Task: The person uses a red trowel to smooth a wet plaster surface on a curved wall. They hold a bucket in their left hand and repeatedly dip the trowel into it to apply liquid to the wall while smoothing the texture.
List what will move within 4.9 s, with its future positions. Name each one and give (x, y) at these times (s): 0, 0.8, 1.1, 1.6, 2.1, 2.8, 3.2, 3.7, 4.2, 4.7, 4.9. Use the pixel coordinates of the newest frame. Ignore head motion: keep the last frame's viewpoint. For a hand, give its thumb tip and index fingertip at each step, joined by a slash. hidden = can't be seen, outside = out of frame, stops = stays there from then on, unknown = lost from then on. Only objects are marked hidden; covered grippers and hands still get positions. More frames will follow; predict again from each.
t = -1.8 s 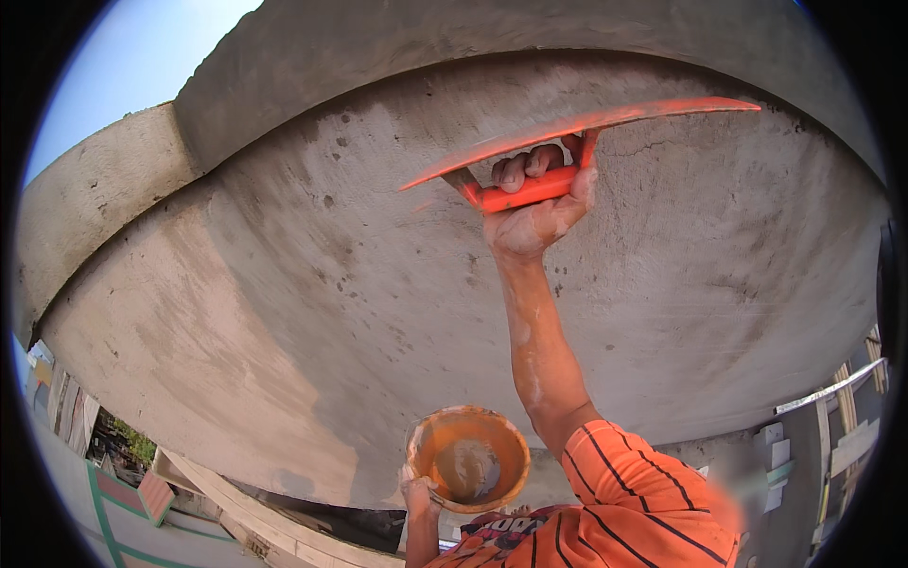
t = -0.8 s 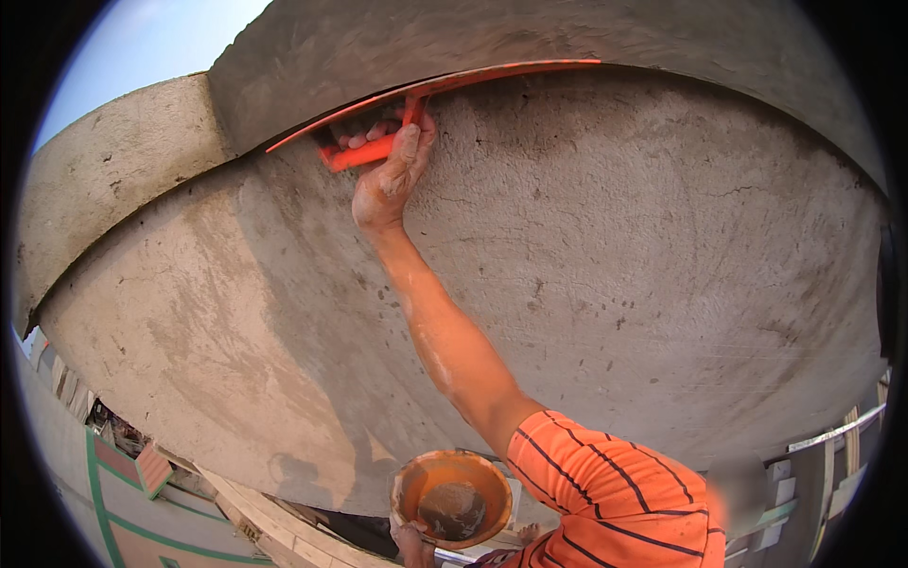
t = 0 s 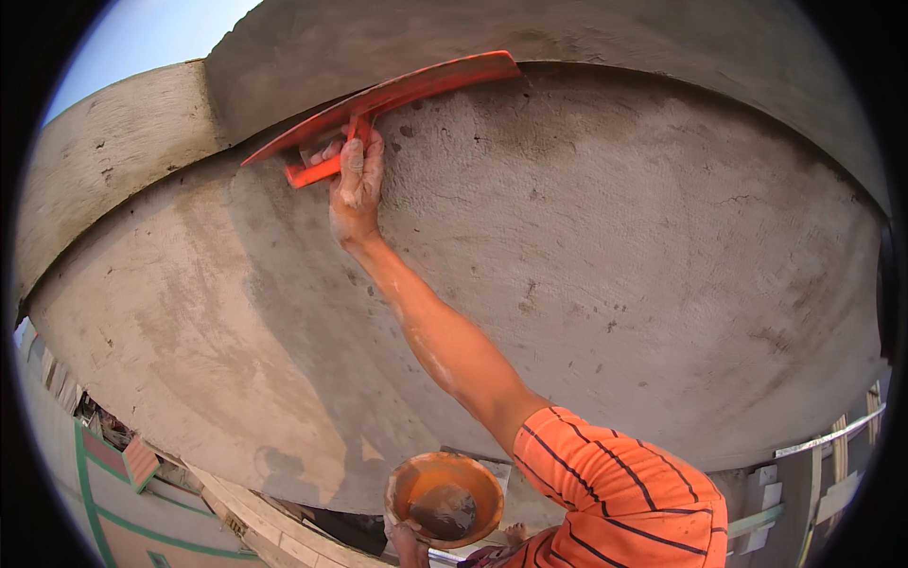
red plastering trowel: (362, 114) (471, 164) (699, 136) (591, 158) (663, 181) (628, 126) (590, 140) (821, 198) (488, 106) (661, 90) (761, 121)
orange bucket: (445, 500) (481, 474) (491, 473) (493, 481) (492, 481) (485, 485) (483, 489) (492, 483) (499, 485) stops
left hand: (419, 524)/(400, 501) (445, 490)/(437, 464) (456, 492)/(448, 466) (455, 495)/(447, 471) (458, 495)/(449, 467) (450, 503)/(441, 481) (447, 505)/(441, 488) (456, 499)/(449, 475) (464, 499)/(456, 477) (470, 495)/(461, 474) (470, 492)/(465, 473)
right hand: (357, 143)/(348, 133) (458, 242)/(472, 199) (681, 169)/(669, 163) (578, 222)/(585, 195) (673, 233)/(664, 213) (622, 184)/(618, 173) (592, 199)/(588, 177) (817, 224)/(811, 199) (543, 162)/(506, 125) (685, 156)/(687, 119) (770, 184)/(780, 155)

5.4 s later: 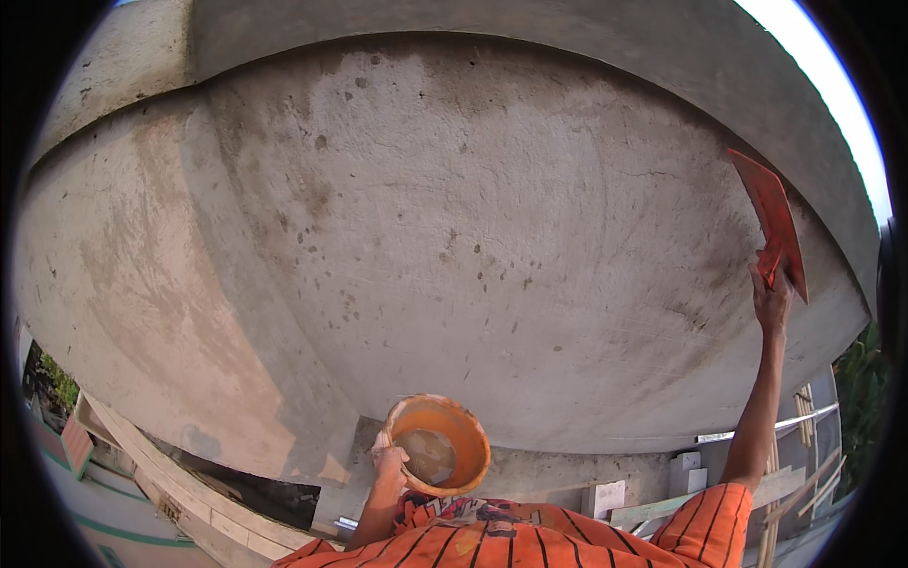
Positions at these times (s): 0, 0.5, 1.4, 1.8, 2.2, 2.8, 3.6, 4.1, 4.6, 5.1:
red plastering trowel: (776, 230) (596, 125) (650, 67) (510, 67) (755, 181) (572, 460) outside outside outside outside
orange bucket: (437, 446) (428, 441) (419, 445) (415, 442) (429, 442) (478, 438) (650, 421) (671, 421) (721, 434) (746, 432)
left hand: (403, 454)/(398, 430) (392, 453)/(387, 427) (384, 457)/(377, 435) (386, 452)/(380, 442) (399, 453)/(397, 441) (441, 433)/(450, 406) (630, 407)/(640, 382) (662, 403)/(664, 385) (708, 418)/(711, 411) (740, 416)/(743, 405)
right hand: (756, 262)/(765, 247) (602, 167)/(586, 161) (667, 74)/(639, 73) (514, 110)/(508, 111) (749, 183)/(738, 169) (570, 469)/(579, 471) outside outside outside outside

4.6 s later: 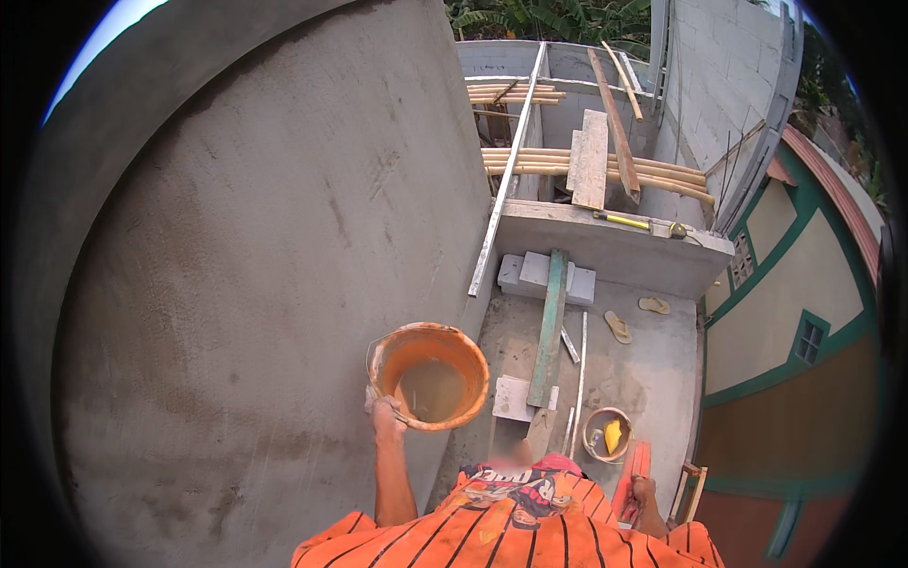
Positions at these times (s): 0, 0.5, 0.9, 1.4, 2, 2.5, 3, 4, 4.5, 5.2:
red plastering trowel: (633, 480) (630, 431) (632, 381) (552, 201) (537, 174) (507, 142) (463, 45) outside (387, 7) outside
orange bucket: (428, 376) (456, 304) (464, 250) (494, 214) (504, 181) (480, 176) (467, 181) (479, 215) (475, 228) (480, 222)
left hand: (393, 403)/(383, 400) (421, 324)/(411, 302) (434, 264)/(424, 246) (466, 224)/(457, 204) (482, 192)/(472, 178) (463, 189)/(446, 179) (459, 195)/(441, 192) (484, 224)/(456, 230) (474, 237)/(462, 240) (483, 231)/(464, 238)
right hand: (632, 481)/(630, 489) (641, 424)/(638, 432) (638, 368)/(640, 376) (558, 203)/(563, 203) (539, 182)/(543, 181) (527, 145)/(531, 149) (476, 47)/(461, 50) outside (401, 12)/(381, 12) outside

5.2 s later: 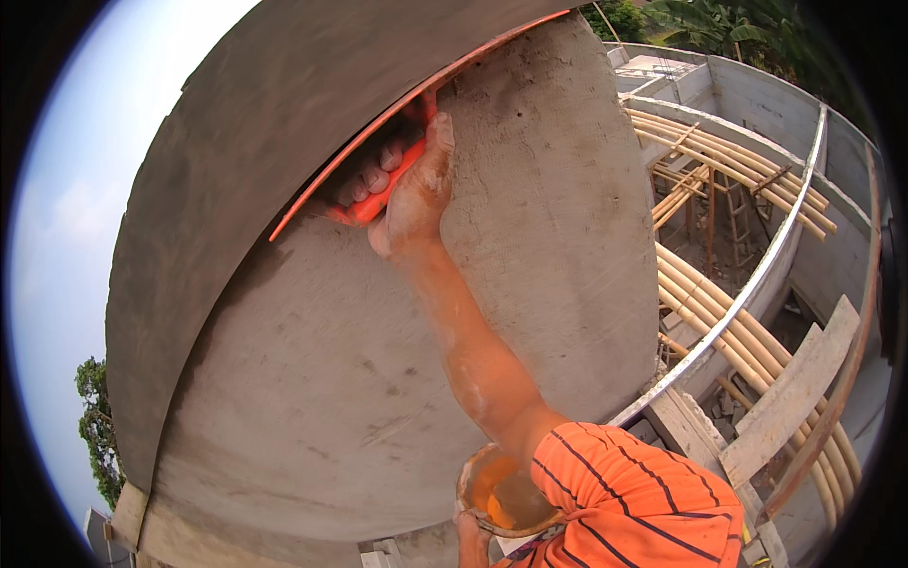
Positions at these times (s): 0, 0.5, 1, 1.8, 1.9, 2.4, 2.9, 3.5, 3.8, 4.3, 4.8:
red plastering trowel: (397, 121) (433, 259) (544, 121) (439, 138) (379, 213) (520, 80) (255, 313) (505, 494) (524, 512) (489, 559) outside
orange bucket: (508, 491) (514, 486) (531, 478) (535, 478) (536, 478) (529, 479) (505, 503) (508, 526) (511, 539) outside outside
left hand: (482, 512)/(473, 497) (474, 508)/(472, 497) (494, 497)/(483, 484) (493, 498)/(489, 489) (493, 498)/(488, 490) (491, 503)/(487, 501) (479, 522)/(464, 505) (492, 553)/(487, 554) (503, 567)/(497, 564) outside outside
right hand: (444, 119)/(399, 133) (447, 284)/(436, 259) (562, 147)/(574, 123) (472, 172)/(486, 138) (429, 228)/(435, 187) (573, 82)/(535, 78) (279, 323)/(262, 327) (509, 499)/(509, 479) (535, 515)/(521, 505) (467, 523)/(461, 517) (430, 473)/(425, 474)

